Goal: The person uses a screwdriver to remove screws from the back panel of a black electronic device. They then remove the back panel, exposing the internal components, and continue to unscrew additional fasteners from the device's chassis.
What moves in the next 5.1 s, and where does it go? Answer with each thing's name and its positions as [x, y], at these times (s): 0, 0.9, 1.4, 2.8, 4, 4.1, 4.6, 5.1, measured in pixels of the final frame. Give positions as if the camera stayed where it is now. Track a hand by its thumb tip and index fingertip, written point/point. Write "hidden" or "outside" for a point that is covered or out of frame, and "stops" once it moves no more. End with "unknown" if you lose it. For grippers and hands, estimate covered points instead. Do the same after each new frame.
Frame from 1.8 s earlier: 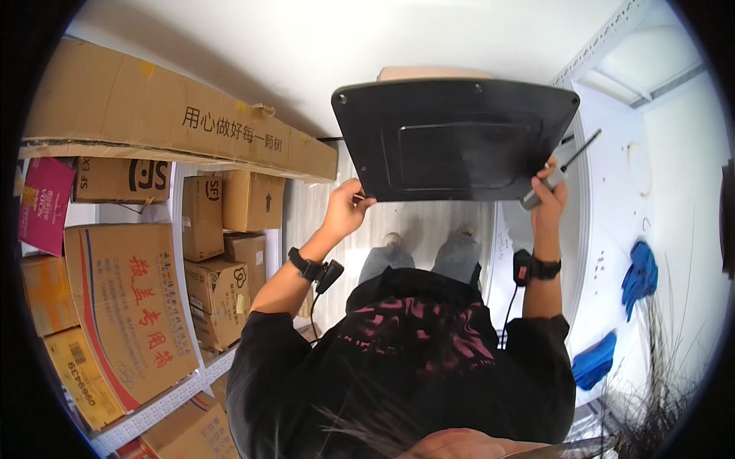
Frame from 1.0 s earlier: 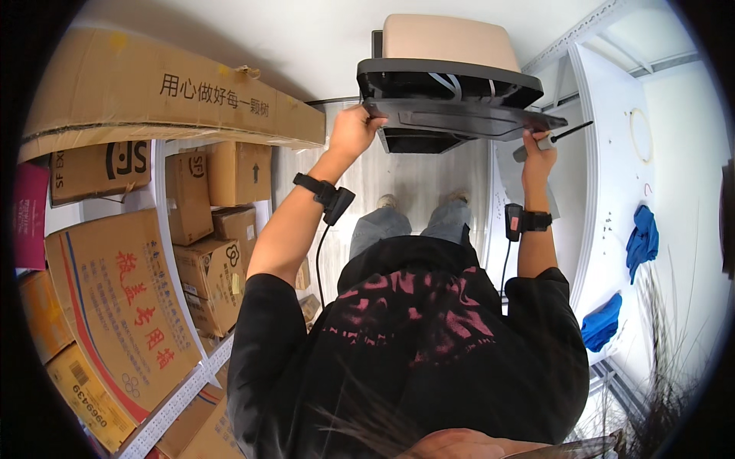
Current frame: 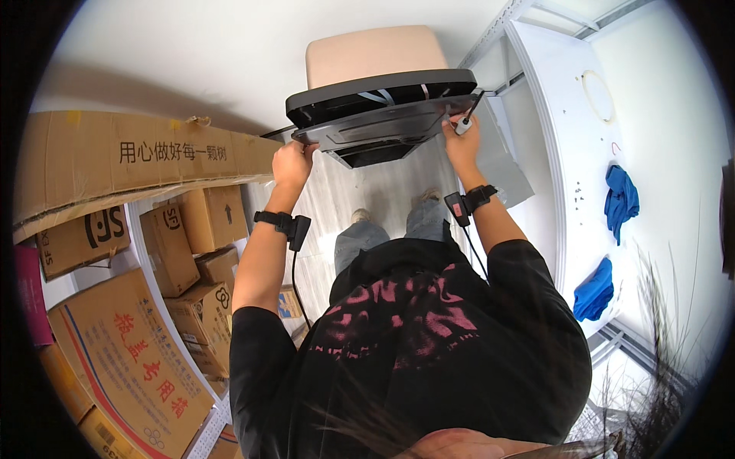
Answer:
black plastic back panel: [381, 129] [384, 125] [378, 118] [375, 114] [375, 117] [376, 117] [381, 106] [390, 115]
gray-handled screwdriver: [464, 124] [470, 119] [466, 115] [428, 92] [441, 101] [442, 100] [461, 112] [539, 207]
left hand: [317, 144]/[303, 153] [316, 144]/[303, 154] [318, 130]/[289, 100] [348, 106]/[344, 83] [326, 113]/[315, 91] [327, 112]/[315, 90] [325, 111]/[315, 85] [451, 114]/[455, 106]
right hand: [446, 122]/[455, 120] [449, 115]/[459, 114] [446, 112]/[457, 111] [415, 93]/[431, 68] [442, 102]/[448, 75] [448, 101]/[450, 75] [450, 112]/[468, 84] [531, 216]/[539, 203]

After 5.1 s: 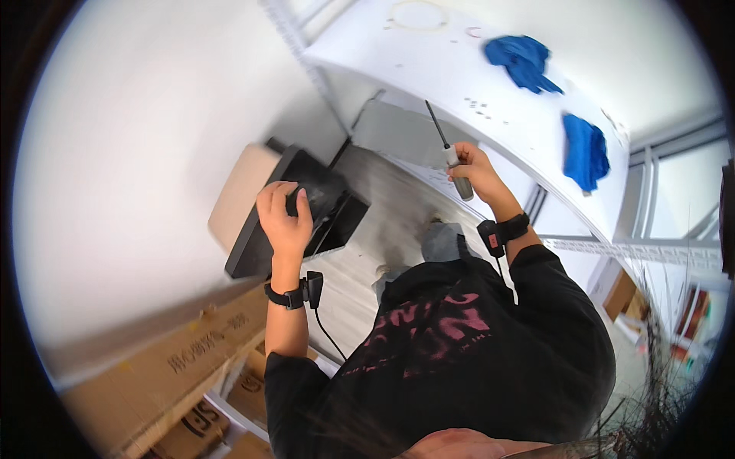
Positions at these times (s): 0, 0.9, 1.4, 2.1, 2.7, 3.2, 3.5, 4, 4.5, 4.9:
gray-handled screwdriver: [451, 157] [531, 143] [516, 136] [446, 146] [383, 211] [341, 230] [322, 239] [319, 237] [315, 233] [314, 233]
small screw: hidden hidden [470, 94] [386, 129] [325, 194] [285, 209] [269, 218] [269, 213] [267, 215] hidden
left hand: [300, 191]/[294, 186] [479, 122]/[479, 120] [458, 87]/[462, 91] [379, 128]/[385, 128] [318, 194]/[326, 191] [264, 224]/[250, 207] [266, 222]/[254, 200] stops
right hand: [451, 171]/[448, 154] [533, 157]/[528, 141] [525, 153]/[520, 137] [464, 162]/[451, 144] [397, 225]/[394, 206] [357, 243]/[357, 228] [335, 250]/[336, 234] [332, 253]/[334, 237] [337, 249]/[346, 225] [343, 249]/[350, 226]

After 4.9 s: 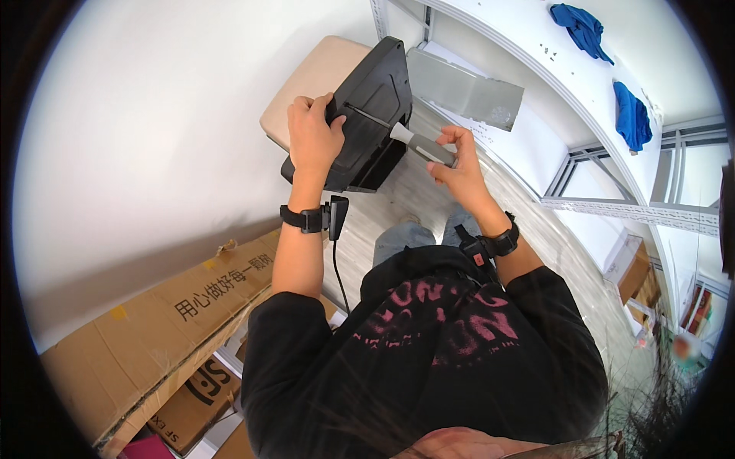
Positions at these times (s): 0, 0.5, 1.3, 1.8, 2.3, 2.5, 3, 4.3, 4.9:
gray-handled screwdriver: [401, 133] [403, 134] [401, 135] [399, 139] [396, 143] [400, 140] [403, 141] [411, 144] [422, 149]
small screw: hidden hidden hidden hidden hidden hidden hidden [334, 118] [349, 126]
left hand: [339, 119]/[331, 95] [341, 119]/[332, 97] [339, 120]/[331, 96] [340, 120]/[330, 98] [340, 120]/[332, 97] [339, 120]/[331, 97] [339, 121]/[331, 96] [326, 114]/[327, 105] [343, 128]/[346, 120]
right hand: [433, 153]/[443, 129] [436, 147]/[442, 134] [434, 156]/[447, 137] [429, 159]/[442, 142] [420, 165]/[424, 156] [430, 160]/[428, 159] [434, 158]/[432, 158] [451, 159]/[444, 151] [460, 163]/[450, 154]

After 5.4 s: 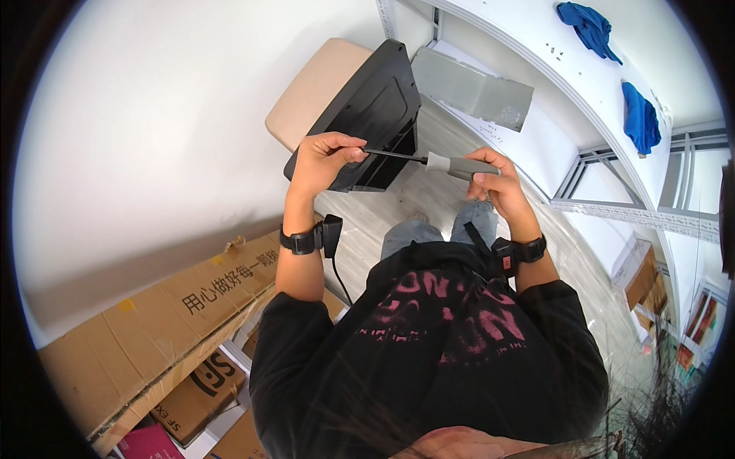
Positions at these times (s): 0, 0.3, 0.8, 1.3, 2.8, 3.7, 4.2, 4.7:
gray-handled screwdriver: [438, 163] [446, 166] [456, 164] [508, 146] [448, 87] [442, 77] stops
small screw: [364, 150] [374, 156] [386, 151] [447, 125] hidden hidden hidden hidden
left hand: [359, 149]/[363, 143] [367, 156]/[370, 149] [380, 149]/[384, 144] [438, 124]/[440, 125] [383, 62]/[385, 44] stops
right hand: [475, 175]/[467, 161] [482, 174]/[473, 162] [496, 170]/[487, 166] [539, 161]/[534, 151] [469, 105]/[469, 99] [470, 91]/[477, 85] [476, 84]/[487, 79] [483, 82]/[487, 77]

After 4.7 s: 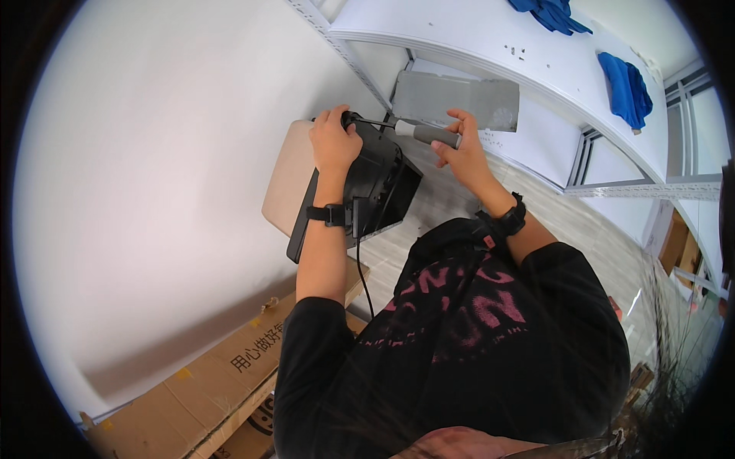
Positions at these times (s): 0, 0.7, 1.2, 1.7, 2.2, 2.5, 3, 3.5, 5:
black plastic back panel: [357, 184] [357, 185] [358, 184] [357, 183] [358, 183] [357, 184] [358, 184] [359, 182] [341, 190]
gray-handled screwdriver: [404, 129] [402, 132] [402, 132] [400, 134] [400, 134] [401, 136] [410, 134] [524, 97] [523, 107]
left hand: [349, 125]/[346, 107] [348, 124]/[344, 107] [348, 124]/[344, 108] [347, 125]/[344, 108] [347, 124]/[344, 108] [348, 125]/[345, 108] [348, 125]/[345, 107] [361, 111]/[353, 93] [458, 73]/[463, 75]
right hand: [440, 128]/[447, 115] [439, 131]/[440, 138] [431, 140]/[438, 141] [430, 140]/[434, 145] [426, 141]/[430, 142] [431, 137]/[431, 143] [443, 131]/[439, 139] [548, 114]/[540, 110] [544, 123]/[538, 112]

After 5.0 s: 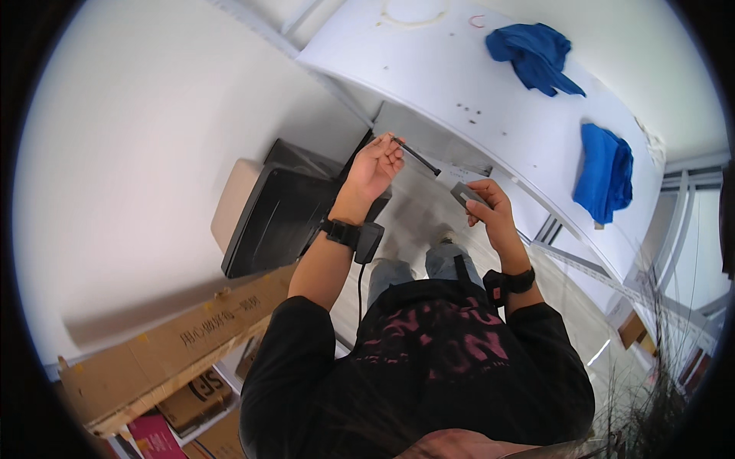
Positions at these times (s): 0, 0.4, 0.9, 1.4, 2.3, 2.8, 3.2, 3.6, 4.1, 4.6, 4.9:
gray-handled screwdriver: [449, 181] [383, 206] [325, 254] [306, 257] [288, 250] [293, 244] [295, 240] [294, 243] [286, 249] [311, 250] [376, 243]
small screw: [393, 138] [326, 183] [284, 229] [260, 227] [251, 226] [255, 222] [256, 218] [256, 220] [250, 227] hidden hidden
left hand: [385, 136]/[391, 137] [319, 182]/[324, 182] [278, 226]/[284, 228] [249, 242]/[240, 233] [251, 230]/[243, 220] [250, 228]/[242, 221] [250, 227]/[242, 220] [251, 228]/[242, 220] [251, 227]/[243, 220] [251, 229]/[242, 221] [255, 223]/[246, 213]
right hand: [467, 204]/[467, 189] [408, 225]/[408, 208] [345, 273]/[348, 256] [319, 278]/[325, 265] [302, 271]/[307, 257] [310, 264]/[320, 248] [312, 261]/[329, 242] [311, 263]/[328, 243] [305, 269]/[315, 249] [334, 268]/[339, 258] [405, 271]/[401, 269]

